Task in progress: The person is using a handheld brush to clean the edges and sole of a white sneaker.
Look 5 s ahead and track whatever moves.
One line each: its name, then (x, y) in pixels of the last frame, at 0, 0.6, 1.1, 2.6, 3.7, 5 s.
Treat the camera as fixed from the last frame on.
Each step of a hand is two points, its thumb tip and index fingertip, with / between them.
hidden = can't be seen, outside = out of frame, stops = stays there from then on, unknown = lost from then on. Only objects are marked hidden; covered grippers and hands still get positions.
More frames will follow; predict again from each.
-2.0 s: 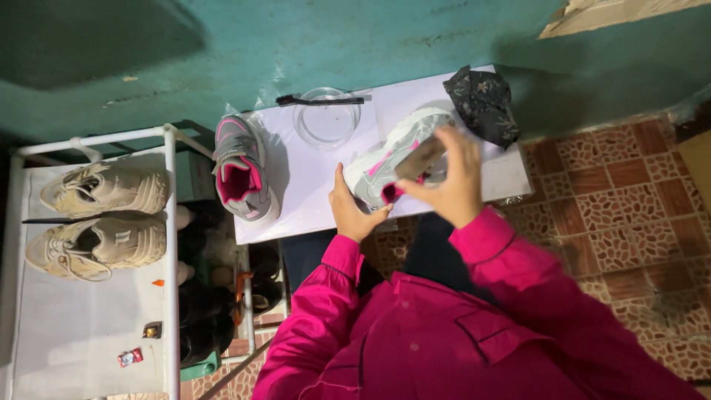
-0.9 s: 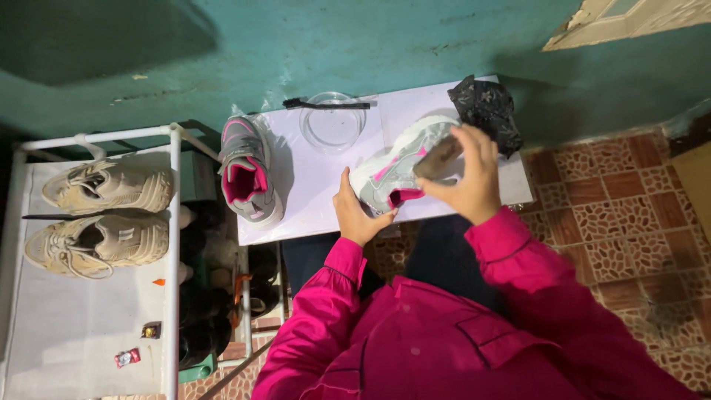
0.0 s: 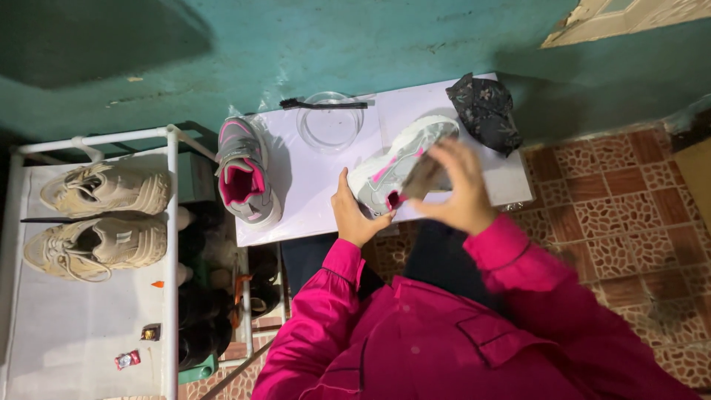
wooden shoe brush: (423, 174) (451, 135) (452, 119) (465, 117) (438, 127) (440, 147)
right hand: (410, 202)/(430, 149) (430, 157)/(467, 111) (435, 132)/(464, 108) (470, 129)/(468, 108) (451, 134)/(434, 126) (444, 163)/(443, 139)

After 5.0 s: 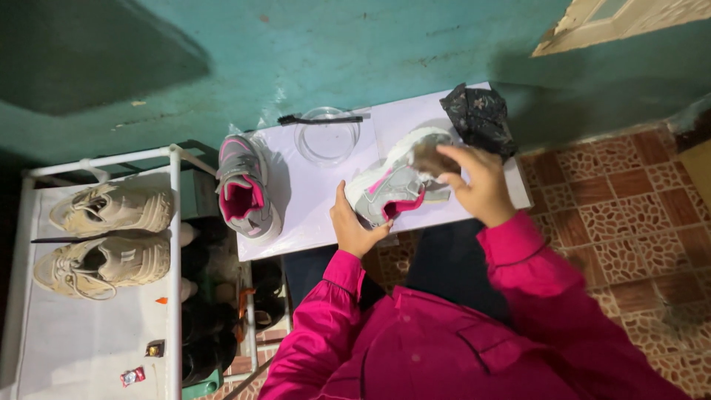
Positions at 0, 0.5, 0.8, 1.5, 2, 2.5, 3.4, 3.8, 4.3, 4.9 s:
wooden shoe brush: (434, 158) (448, 136) (440, 140) (444, 129) (429, 133) (430, 138) (442, 134) (448, 129) (440, 130) (465, 125)
right hand: (439, 173)/(437, 149) (453, 154)/(456, 132) (446, 158)/(447, 132) (461, 143)/(451, 126) (442, 148)/(429, 132) (418, 146)/(433, 135) (434, 145)/(441, 119) (437, 137)/(447, 115) (427, 140)/(439, 117) (455, 114)/(466, 108)

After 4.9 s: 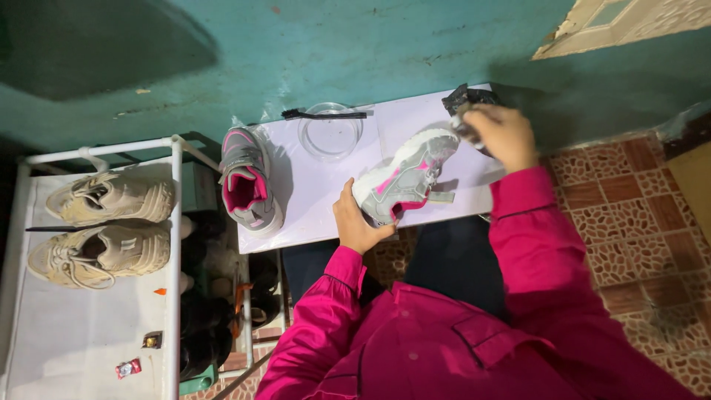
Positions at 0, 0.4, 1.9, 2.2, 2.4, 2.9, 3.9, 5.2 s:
wooden shoe brush: (469, 124) (487, 115) (447, 139) (446, 142) (449, 145) (477, 137) (461, 143) (442, 147)
left hand: (395, 226)/(352, 178) (394, 226)/(352, 179) (397, 228)/(356, 180) (401, 227)/(363, 184) stops
right hand: (460, 113)/(470, 109) (516, 94)/(497, 100) (438, 149)/(453, 130) (443, 149)/(457, 131) (437, 156)/(454, 138) (468, 144)/(481, 130) (446, 158)/(461, 140) (425, 162)/(449, 130)

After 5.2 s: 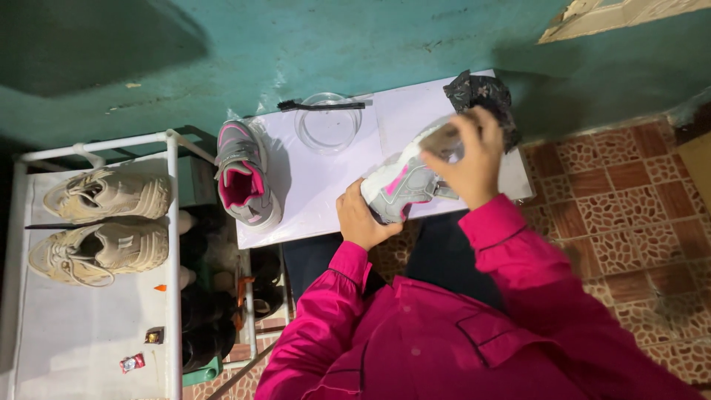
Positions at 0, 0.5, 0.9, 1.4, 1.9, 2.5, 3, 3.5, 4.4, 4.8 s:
wooden shoe brush: (443, 138) (463, 125) (453, 131) (453, 134) (422, 174) (424, 183) (449, 158) (466, 137) (420, 160) (407, 164)
right hand: (425, 154)/(450, 120) (445, 140)/(473, 103) (439, 146)/(462, 108) (438, 150)/(464, 111) (406, 196)/(424, 153) (408, 209)/(428, 164) (431, 181)/(457, 139) (446, 157)/(485, 114) (406, 180)/(427, 136) (391, 184)/(408, 137)

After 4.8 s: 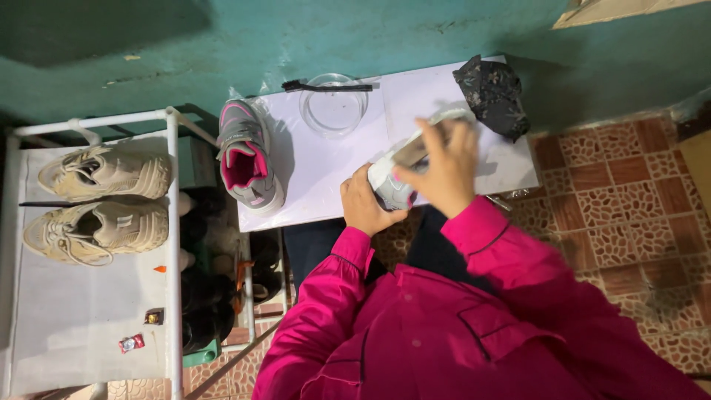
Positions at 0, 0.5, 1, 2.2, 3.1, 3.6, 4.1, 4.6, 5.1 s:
wooden shoe brush: (417, 150) (405, 176) (448, 147) (450, 152) (434, 167) (454, 142) (453, 138) (456, 123) (466, 119)
right hand: (399, 170)/(419, 121) (390, 201)/(400, 146) (434, 164)/(462, 114) (436, 173)/(463, 132) (419, 191)/(436, 143) (438, 162)/(469, 115) (437, 159)/(468, 111) (437, 143)/(469, 95) (448, 138)/(482, 92)

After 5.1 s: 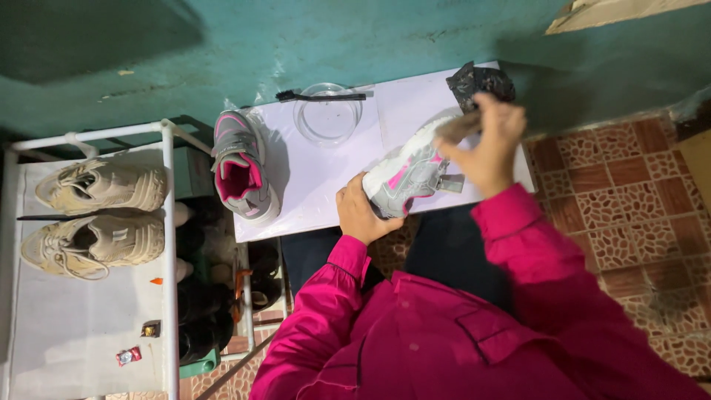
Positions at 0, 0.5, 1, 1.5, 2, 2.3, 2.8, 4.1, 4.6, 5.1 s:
grey and pink sneaker with white sole: (411, 168) (411, 167) (411, 167) (410, 166) (410, 165) (411, 164) (411, 164) (399, 159) stops
wooden shoe brush: (459, 127) (447, 140) (472, 128) (440, 160) (427, 185) (426, 188) (437, 172) (461, 134) (442, 150) (453, 143)
left hand: (403, 219)/(366, 175) (403, 218)/(366, 174) (402, 218)/(366, 175) (404, 218)/(366, 174) (403, 219)/(366, 176) (402, 218)/(367, 174) (403, 218)/(365, 173) (392, 209)/(345, 163) stops
right hand: (442, 146)/(474, 100) (434, 162)/(459, 110) (453, 145)/(492, 98) (420, 184)/(447, 136) (412, 214)/(431, 161) (417, 211)/(433, 161) (425, 198)/(446, 153) (444, 155)/(482, 106) (421, 179)/(453, 124) (434, 168)/(471, 120)

